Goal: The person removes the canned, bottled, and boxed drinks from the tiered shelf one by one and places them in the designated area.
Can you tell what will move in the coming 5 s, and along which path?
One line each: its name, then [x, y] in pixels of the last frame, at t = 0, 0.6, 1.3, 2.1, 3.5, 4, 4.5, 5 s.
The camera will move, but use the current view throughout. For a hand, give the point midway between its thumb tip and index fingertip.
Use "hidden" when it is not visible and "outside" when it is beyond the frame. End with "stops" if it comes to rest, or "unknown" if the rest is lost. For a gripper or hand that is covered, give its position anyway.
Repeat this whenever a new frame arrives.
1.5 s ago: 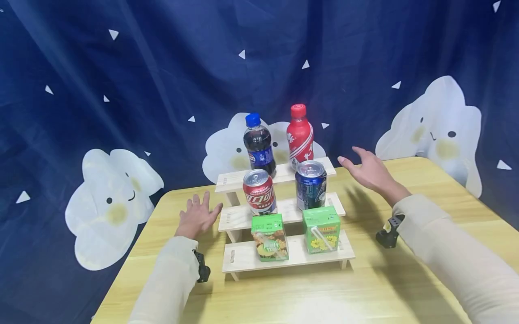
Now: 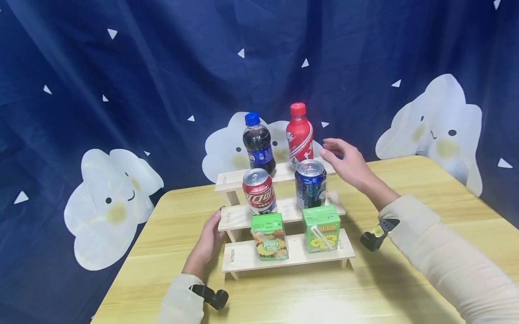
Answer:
red plastic bottle with red cap: [299, 137] [299, 137] [299, 137] [300, 136] [308, 136] [317, 134] [324, 133] [328, 132]
right hand: [321, 145] [312, 141] [302, 135] [299, 134] [308, 134] [317, 132] [323, 131] [327, 130]

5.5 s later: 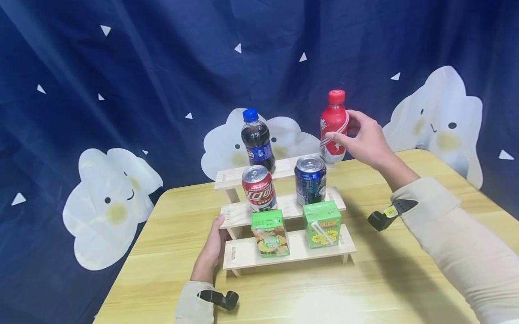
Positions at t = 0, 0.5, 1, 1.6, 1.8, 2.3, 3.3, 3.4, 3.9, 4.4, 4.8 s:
red plastic bottle with red cap: [334, 126] [342, 125] [349, 131] [354, 142] [356, 146] [362, 156] [361, 174] [361, 175] [361, 179] stops
right hand: [334, 124] [342, 121] [349, 128] [354, 139] [356, 143] [362, 153] [363, 171] [363, 172] [362, 175] stops

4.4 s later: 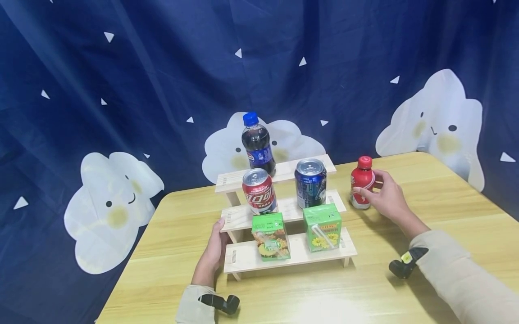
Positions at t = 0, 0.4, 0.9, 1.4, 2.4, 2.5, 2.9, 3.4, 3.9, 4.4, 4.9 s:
right hand: [364, 180] [365, 181] [366, 173] [367, 148] [333, 126] [329, 125] [307, 124] [279, 126] [267, 126] [260, 128] [255, 130]

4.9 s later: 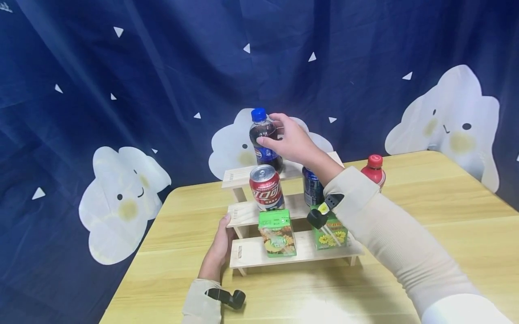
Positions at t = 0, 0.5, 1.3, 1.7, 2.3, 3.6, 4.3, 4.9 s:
Pepsi bottle with blue cap: [265, 141] [265, 141] [266, 140] [268, 140] [274, 139] [293, 136] [311, 134] [323, 131]
right hand: [263, 126] [262, 130] [262, 131] [263, 130] [271, 129] [292, 125] [311, 124] [322, 122]

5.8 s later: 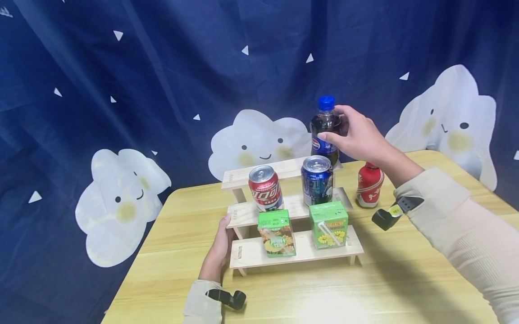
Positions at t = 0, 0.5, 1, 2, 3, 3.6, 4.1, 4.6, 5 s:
Pepsi bottle with blue cap: [326, 132] [339, 132] [356, 127] [390, 125] [406, 137] [409, 159] [416, 171] [415, 176] [414, 179]
right hand: [325, 121] [339, 118] [357, 113] [395, 107] [410, 119] [413, 144] [421, 158] [419, 163] [417, 166]

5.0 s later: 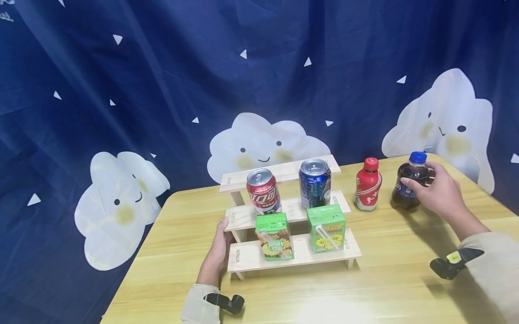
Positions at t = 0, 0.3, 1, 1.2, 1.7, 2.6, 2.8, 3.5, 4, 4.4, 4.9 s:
right hand: [415, 169] [412, 170] [412, 172] [412, 170] [416, 159] [401, 154] [385, 160] [354, 170] [332, 177] [321, 179] [318, 177]

